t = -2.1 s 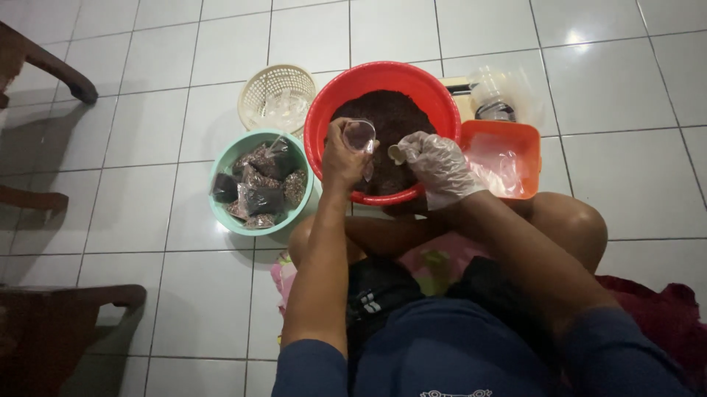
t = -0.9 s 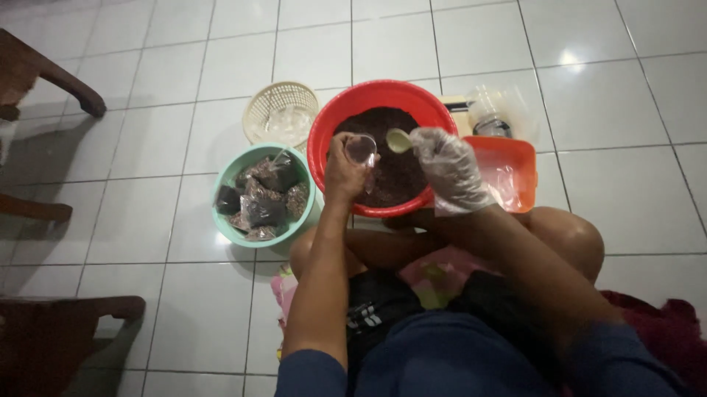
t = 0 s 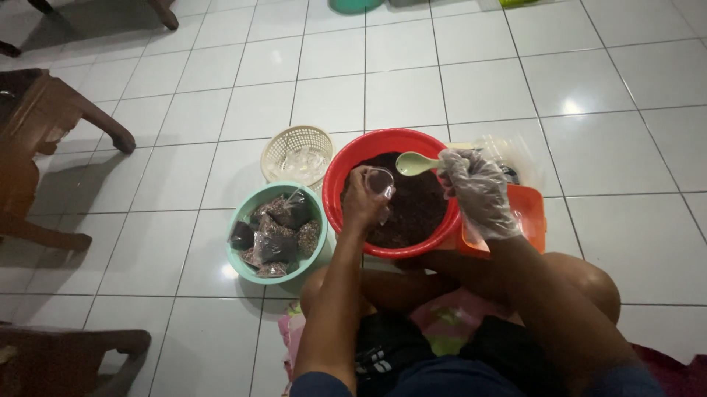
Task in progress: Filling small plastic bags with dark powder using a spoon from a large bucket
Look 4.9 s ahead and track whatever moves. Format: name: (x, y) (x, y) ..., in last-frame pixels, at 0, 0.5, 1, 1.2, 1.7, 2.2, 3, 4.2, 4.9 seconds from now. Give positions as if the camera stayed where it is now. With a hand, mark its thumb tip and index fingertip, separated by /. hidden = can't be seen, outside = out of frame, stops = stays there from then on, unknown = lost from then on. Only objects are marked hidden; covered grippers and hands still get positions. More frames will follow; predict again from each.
pale green plastic spoon: (416, 164) (412, 171) (410, 206) (409, 206) (419, 174) (401, 177) (409, 207) (410, 213) (409, 174)
left hand: (392, 190)/(370, 169) (395, 193)/(371, 172) (393, 199)/(368, 179) (391, 199)/(366, 181) (394, 198)/(369, 180) (394, 204)/(369, 182) (393, 201)/(368, 182) stops
right hand: (447, 155)/(443, 154) (431, 176)/(429, 170) (414, 197)/(408, 201) (425, 192)/(417, 189) (457, 154)/(440, 161) (421, 170)/(418, 162) (434, 185)/(425, 190) (415, 195)/(417, 195) (435, 160)/(431, 160)

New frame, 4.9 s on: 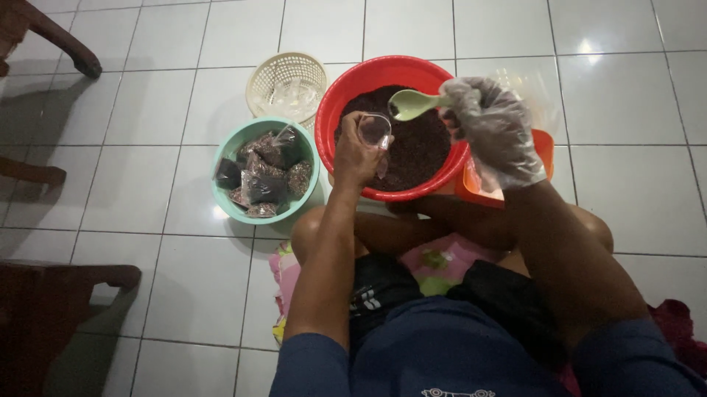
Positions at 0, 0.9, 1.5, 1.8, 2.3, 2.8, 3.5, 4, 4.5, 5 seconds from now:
pale green plastic spoon: (414, 105) (405, 140) (409, 104) (392, 104) (407, 155) (418, 118) (411, 136) (411, 145) (389, 163) (392, 155)
small clear plastic bag with cup-like funnel mouth: (374, 132) (366, 131) (369, 131) (369, 130) (366, 131) (367, 131) (357, 126) (355, 128) (344, 128) (346, 127)
left hand: (394, 136)/(366, 114) (385, 134)/(355, 114) (386, 138)/(361, 117) (389, 135)/(359, 114) (387, 134)/(357, 116) (387, 135)/(358, 117) (378, 127)/(347, 110) (378, 130)/(347, 114) (374, 121)/(339, 110) (373, 120)/(341, 110)
right hand: (445, 88)/(440, 89) (420, 128)/(418, 130) (447, 89)/(437, 99) (426, 103)/(415, 90) (415, 139)/(415, 139) (452, 96)/(444, 101) (429, 127)/(424, 118) (428, 135)/(426, 133) (409, 154)/(401, 151) (405, 160)/(407, 154)

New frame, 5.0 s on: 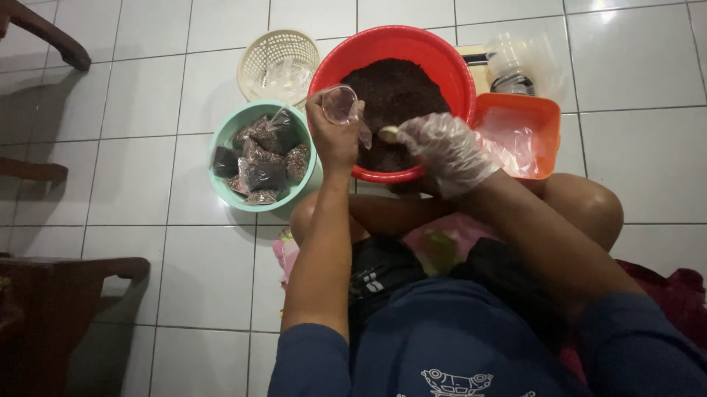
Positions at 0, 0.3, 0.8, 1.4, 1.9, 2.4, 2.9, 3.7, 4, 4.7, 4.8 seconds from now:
pale green plastic spoon: (390, 133) (404, 125) (404, 125) (396, 81) (409, 93) (404, 116) (387, 93) (408, 116) (409, 115) (393, 86) (406, 85)
small clear plastic bag with cup-like funnel mouth: (340, 107) (356, 106) (356, 109) (358, 107) (357, 108) (355, 109) (358, 109) (360, 107) stops
left hand: (368, 97)/(334, 89) (379, 109)/(344, 92) (378, 109)/(344, 92) (379, 107)/(346, 90) (378, 109)/(346, 93) (378, 111)/(346, 94) (379, 110)/(348, 93) stops
right hand: (404, 138)/(406, 132) (409, 124)/(410, 114) (412, 110)/(414, 102) (413, 72)/(414, 60) (422, 92)/(418, 84) (423, 103)/(419, 95) (403, 95)/(400, 82) (420, 113)/(421, 107) (431, 102)/(424, 98) (423, 83)/(420, 65) (436, 82)/(430, 69)

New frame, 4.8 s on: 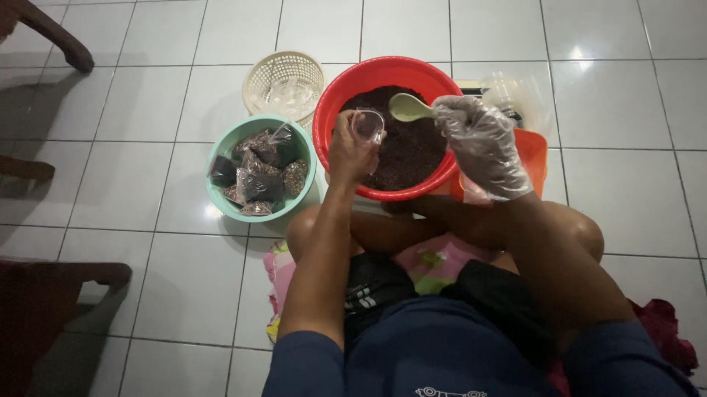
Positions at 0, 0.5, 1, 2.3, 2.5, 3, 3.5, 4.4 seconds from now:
pale green plastic spoon: (411, 108) (411, 146) (406, 111) (415, 120) (402, 111) (415, 109) (407, 128) (408, 109)
right hand: (439, 108)/(434, 96) (423, 134)/(422, 131) (436, 97)/(435, 90) (448, 103)/(444, 100) (437, 101)/(432, 91) (444, 103)/(430, 94) (424, 120)/(422, 115) (429, 114)/(427, 103)

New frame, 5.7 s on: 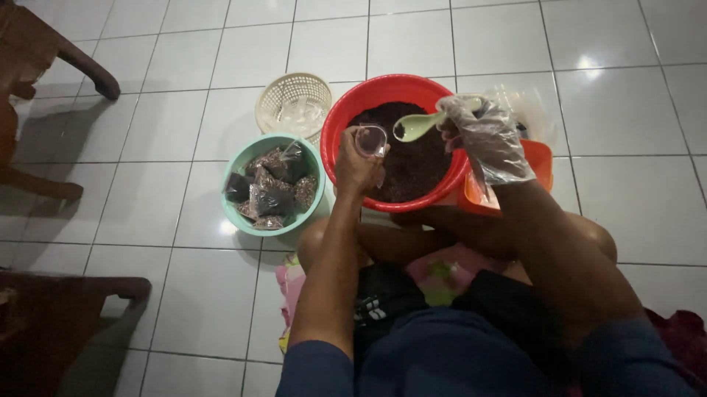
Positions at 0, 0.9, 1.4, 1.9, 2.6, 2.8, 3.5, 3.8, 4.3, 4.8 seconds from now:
pale green plastic spoon: (418, 127) (407, 177) (415, 151) (385, 129) (401, 143) (406, 141) (389, 126) (406, 116) (403, 157) (411, 118)
right hand: (440, 97)/(445, 106) (416, 147)/(407, 152) (437, 122)/(435, 131) (398, 124)/(395, 115) (414, 133)/(406, 133) (419, 125)/(413, 128) (412, 114)/(405, 105) (425, 111)/(423, 104) (422, 138)/(416, 141) (436, 98)/(440, 102)

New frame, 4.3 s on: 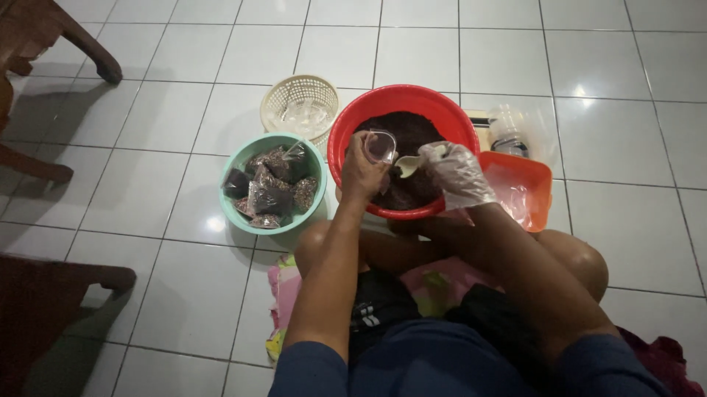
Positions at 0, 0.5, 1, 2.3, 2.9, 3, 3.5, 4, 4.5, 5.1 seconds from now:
pale green plastic spoon: (409, 165) (421, 127) (420, 128) (400, 129) (413, 163) (412, 162) (418, 126) (420, 140) (417, 163) (398, 133)
right hand: (429, 148)/(423, 151) (449, 110)/(451, 115) (440, 123)/(438, 119) (417, 135)/(412, 123) (429, 152)/(422, 153) (433, 151)/(426, 153) (451, 114)/(449, 116) (437, 139)/(424, 135) (434, 148)/(430, 149) (423, 135)/(412, 125)

